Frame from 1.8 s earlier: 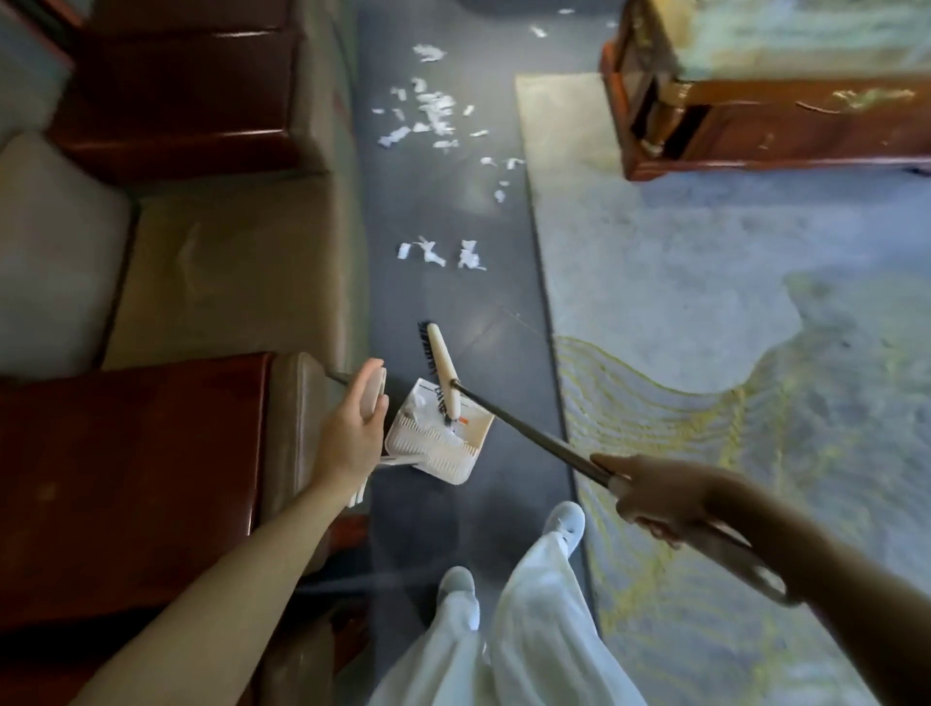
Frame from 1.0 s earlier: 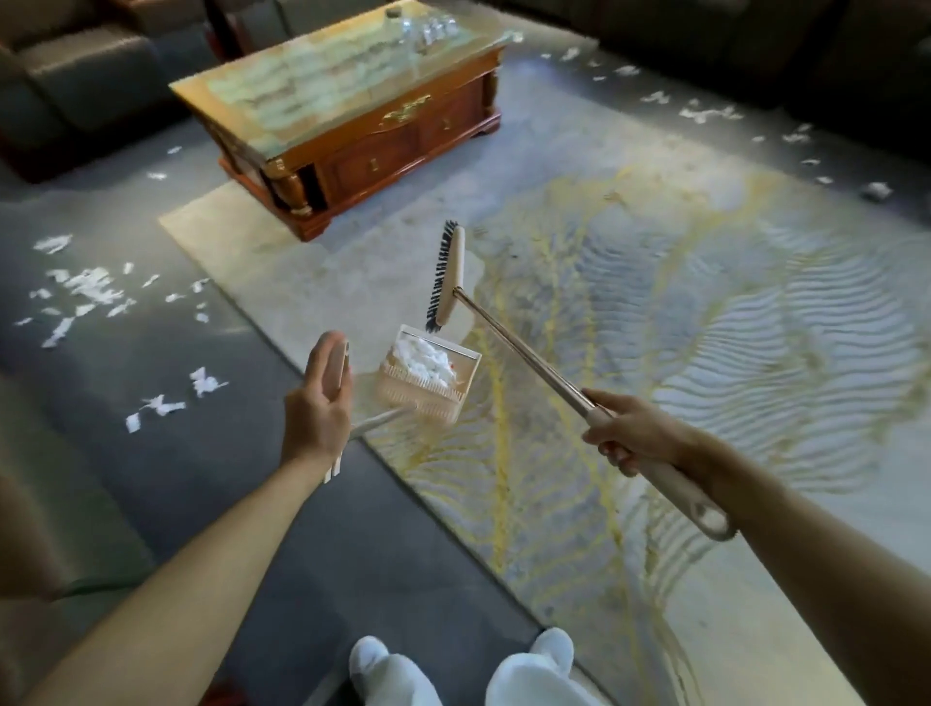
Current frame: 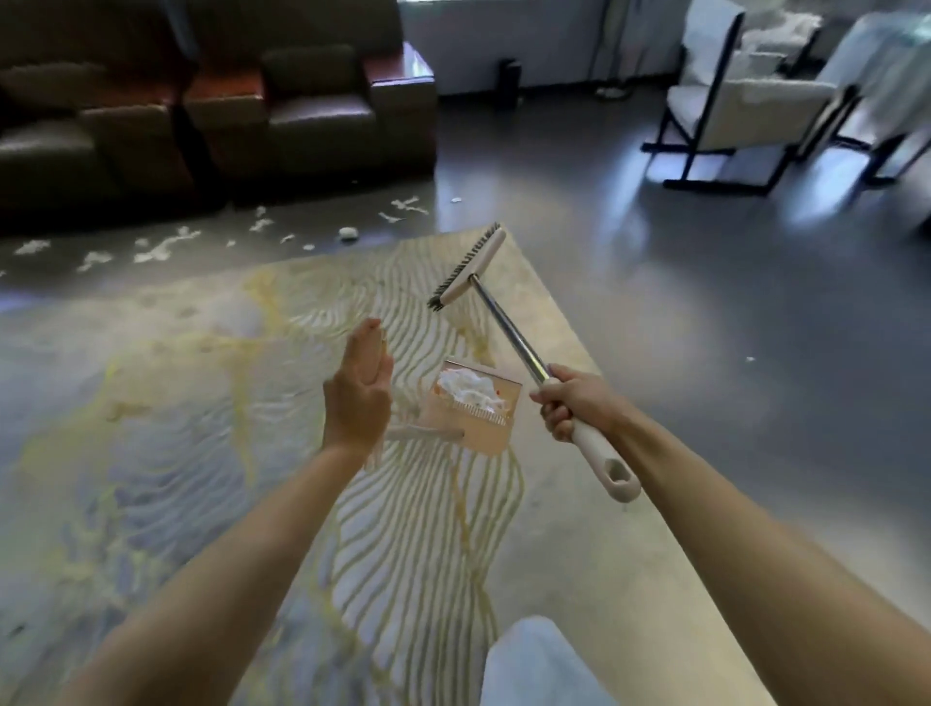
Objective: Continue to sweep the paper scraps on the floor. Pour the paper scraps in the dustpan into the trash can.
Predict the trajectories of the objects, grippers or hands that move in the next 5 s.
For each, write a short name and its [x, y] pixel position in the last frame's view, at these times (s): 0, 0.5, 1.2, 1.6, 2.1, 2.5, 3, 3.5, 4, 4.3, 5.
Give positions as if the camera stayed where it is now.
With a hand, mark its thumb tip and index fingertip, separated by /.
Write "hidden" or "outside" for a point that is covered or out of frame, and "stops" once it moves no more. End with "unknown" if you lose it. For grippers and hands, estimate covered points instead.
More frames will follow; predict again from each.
long-handled broom: [521, 346] [591, 155] [569, 69] [561, 19] outside outside outside outside outside outside outside
beige long-handled dustpan: [470, 406] [554, 185] [541, 69] [537, 27] [517, 1] outside outside outside outside stops
pile of white paper scraps: [470, 389] [522, 274] [512, 174] [513, 129] [503, 92] [498, 64] [500, 33] [512, 34] [514, 44] [514, 47] [515, 54]
left hand: [386, 358]/[376, 320] [507, 145]/[499, 124] [524, 44]/[516, 29] [516, 4]/outside outside outside outside outside outside stops
right hand: [535, 402]/[538, 383] [595, 186]/[595, 175] [572, 77]/[577, 80] [563, 31]/[566, 25] [542, 9]/[545, 2] outside outside outside outside outside outside

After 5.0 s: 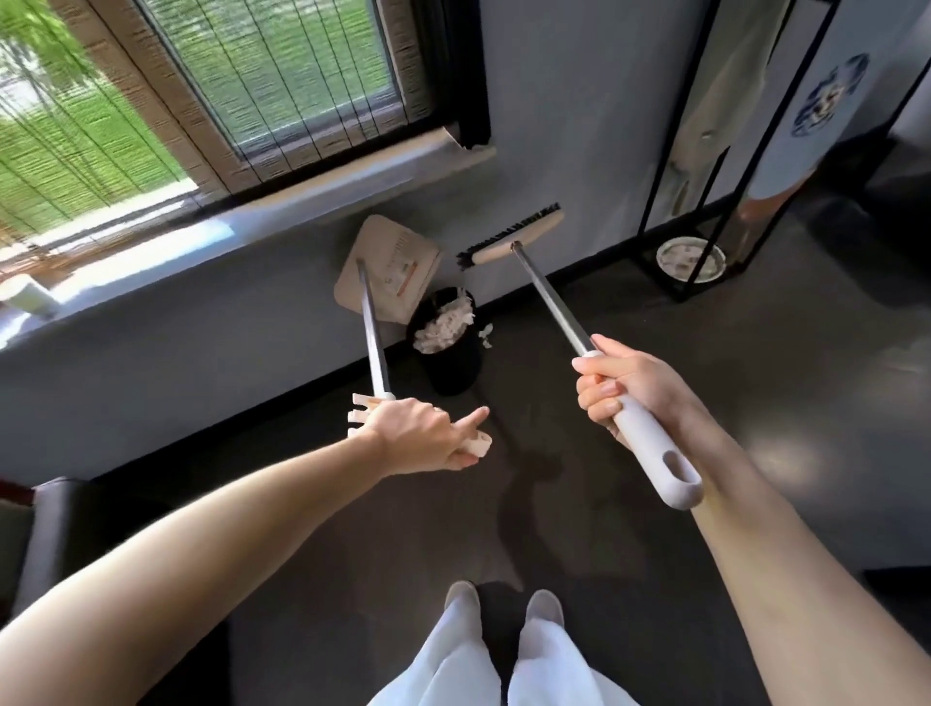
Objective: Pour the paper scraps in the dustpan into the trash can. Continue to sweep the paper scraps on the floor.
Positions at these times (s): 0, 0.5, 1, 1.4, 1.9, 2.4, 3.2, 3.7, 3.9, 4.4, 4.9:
long-handled broom: [567, 320] [556, 460] outside outside outside outside outside outside outside hidden hidden
beige long-handled dustpan: [386, 272] [313, 547] outside outside hidden hidden hidden hidden hidden hidden hidden
left hand: [481, 451]/[496, 395] [250, 420]/[160, 352] outside unknown
right hand: [569, 362]/[574, 332] [568, 524]/[577, 463] outside outside outside outside outside outside outside unknown

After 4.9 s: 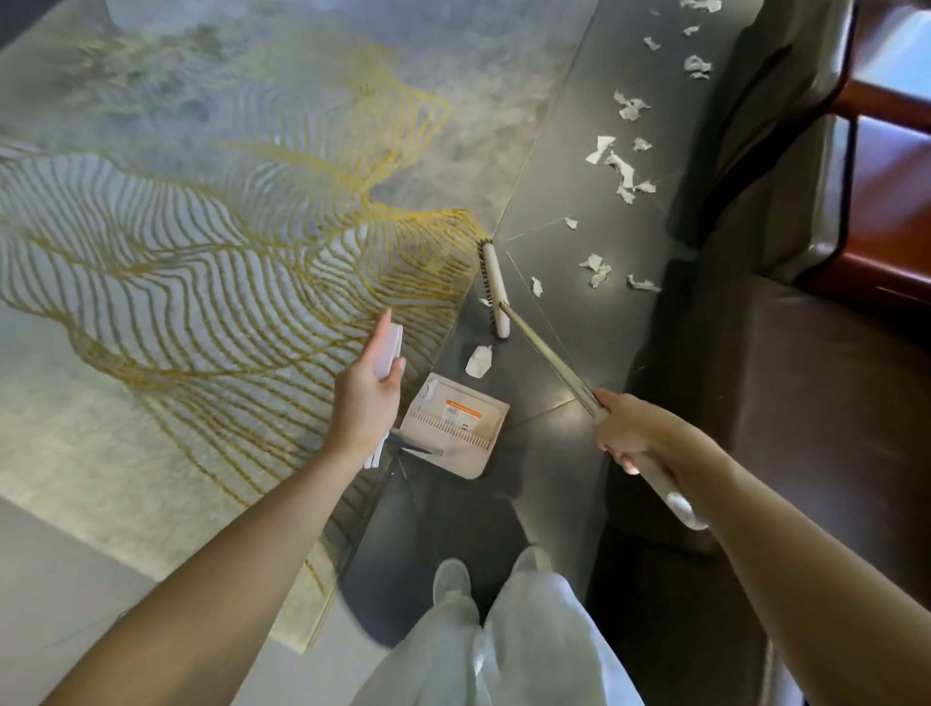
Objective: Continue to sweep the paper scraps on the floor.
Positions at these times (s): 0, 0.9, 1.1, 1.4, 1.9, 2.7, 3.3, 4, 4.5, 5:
long-handled broom: [567, 376] [615, 247] [570, 245] [488, 268] [406, 361] [375, 400] [467, 384] [481, 432] [560, 375] [638, 223]
beige long-handled dustpan: [451, 426] [526, 312] [499, 305] [390, 328] [270, 373] [263, 379] [331, 408] [364, 394] [399, 378] [533, 230]
crumpled white paper wad: [479, 361] [479, 361] [479, 361] [479, 361] [391, 366] [395, 409] hidden hidden hidden hidden
left hand: [401, 359]/[385, 309] [427, 287]/[401, 252] [386, 308]/[358, 271] [242, 313]/[213, 261] [186, 319]/[174, 274] [206, 302]/[206, 253] [315, 341]/[315, 286] [340, 322]/[345, 272] [379, 292]/[384, 241] [475, 194]/[472, 157]
right hand: [601, 443]/[584, 398] [671, 285]/[629, 259] [615, 277]/[581, 257] [535, 302]/[511, 293] [441, 402]/[422, 386] [406, 453]/[390, 426] [493, 467]/[494, 399] [512, 511]/[498, 457] [615, 469]/[598, 397] [676, 263]/[659, 236]

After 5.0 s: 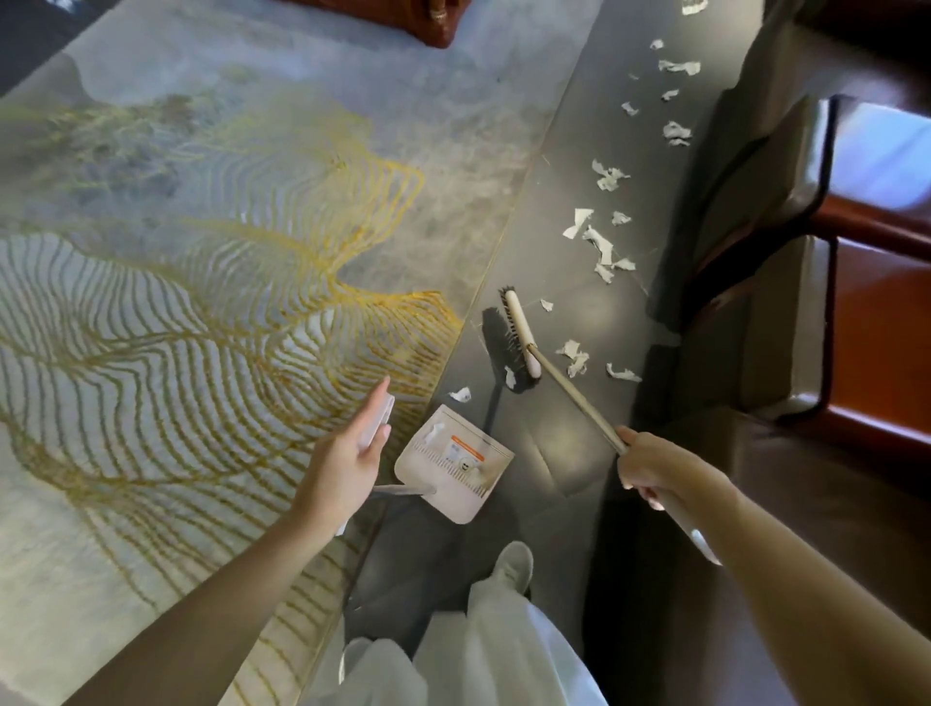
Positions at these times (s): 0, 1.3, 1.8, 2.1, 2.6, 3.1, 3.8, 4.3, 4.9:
long-handled broom: [589, 410] [681, 372] [661, 356] [661, 334] [608, 227] [674, 188] [701, 132] [710, 112] [649, 143]
beige long-handled dustpan: [452, 464] [538, 345] [598, 301] [593, 269] [550, 193] [594, 144] [647, 85] [632, 60] [593, 60]
cluster of torn white paper scraps: [573, 357] [573, 357] [573, 356] [535, 366] hidden hidden hidden hidden hidden
cluster of long white paper scraps: [598, 243] [598, 243] [598, 243] [598, 243] [598, 243] [598, 243] [598, 243] [567, 226] [552, 232]
left hand: [384, 424]/[382, 376] [501, 314]/[515, 272] [573, 227]/[582, 191] [567, 208]/[578, 172] [534, 141]/[541, 106] [567, 95]/[575, 62] [623, 27]/outside [602, 8]/outside [594, 16]/outside
right hand: [630, 475]/[614, 422] [711, 448]/[705, 399] [680, 410]/[675, 376] [706, 401]/[686, 358] [625, 264]/[617, 243] [712, 224]/[693, 199] [733, 154]/[716, 148] [757, 138]/[731, 126] [660, 162]/[660, 160]

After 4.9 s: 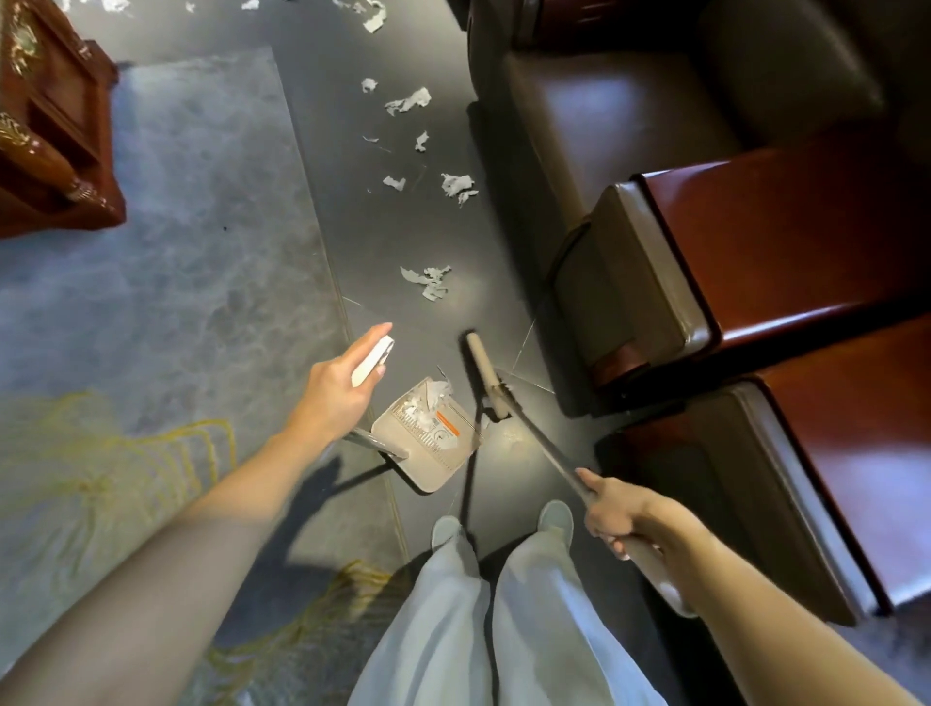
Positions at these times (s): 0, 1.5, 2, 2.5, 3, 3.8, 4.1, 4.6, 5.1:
long-handled broom: [553, 456] [502, 199] [508, 97] [508, 69] [482, 59] [417, 47] [413, 18] outside outside
beige long-handled dustpan: [425, 434] [423, 175] [412, 89] [404, 44] [405, 40] [354, 25] [324, 5] outside outside
cluster of long white paper scraps: [426, 403] [398, 304] hidden hidden hidden hidden hidden hidden hidden
twisted white paper scraps: [426, 281] [408, 303] hidden hidden hidden hidden hidden hidden hidden
crumpled white paper scrap: [460, 186] [460, 186] [460, 186] [460, 186] [397, 33] [343, 14] hidden hidden hidden
left hand: [377, 365]/[383, 321] [361, 123]/[342, 89] [352, 48]/[335, 12] outside outside outside outside outside outside
right hand: [606, 524]/[577, 462] [549, 211]/[518, 209] [560, 122]/[533, 106] [535, 85]/[520, 78] [525, 69]/[497, 68] [451, 52]/[425, 54] [451, 16]/[427, 25] outside outside

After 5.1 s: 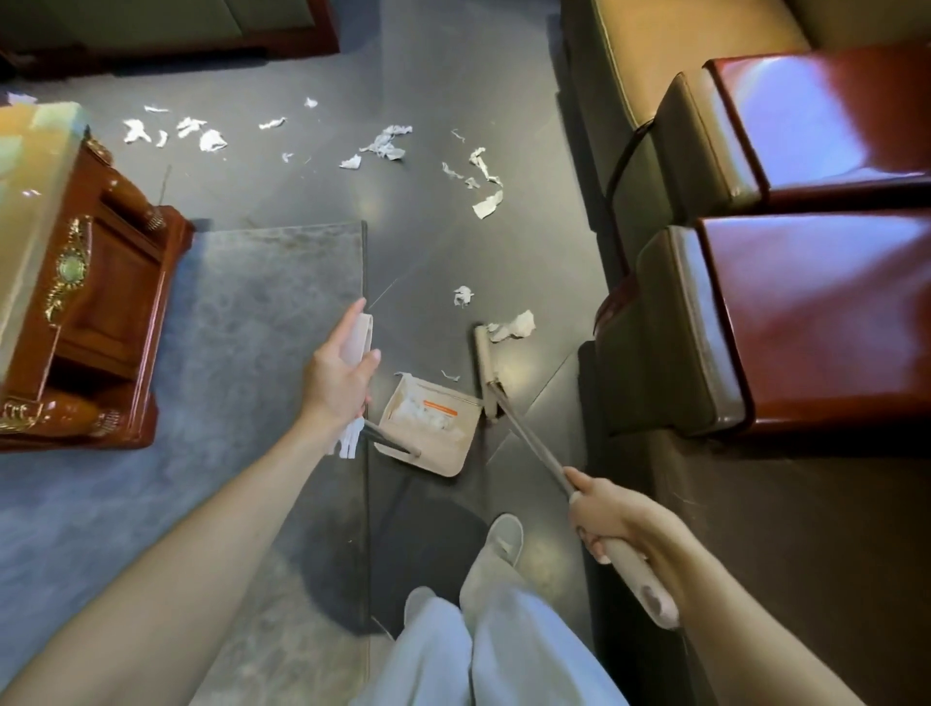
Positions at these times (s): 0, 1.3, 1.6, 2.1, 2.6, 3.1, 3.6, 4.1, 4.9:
long-handled broom: [545, 456] [427, 568] [443, 495] [452, 407] [503, 389] [558, 302] [461, 272] [446, 263] [438, 321]
beige long-handled dustpan: [428, 425] [314, 506] [314, 480] [347, 415] [391, 377] [400, 289] [346, 251] [304, 249] [312, 324]
elongated white paper scrap: [512, 326] [512, 326] [512, 326] [512, 326] [512, 326] [512, 326] [408, 280] [329, 200] [309, 259]
left hand: [369, 353]/[363, 295] [299, 434]/[314, 382] [278, 417]/[280, 361] [302, 387]/[302, 330] [342, 338]/[345, 288] [350, 236]/[358, 196] [306, 210]/[313, 170] [270, 223]/[274, 177] [274, 261]/[281, 225]
right hand: [578, 516]/[561, 463] [449, 671]/[452, 585] [459, 583]/[463, 504] [486, 461]/[474, 419] [590, 460]/[542, 398] [581, 355]/[577, 312] [472, 306]/[476, 279] [468, 297]/[471, 289] [491, 366]/[472, 329]

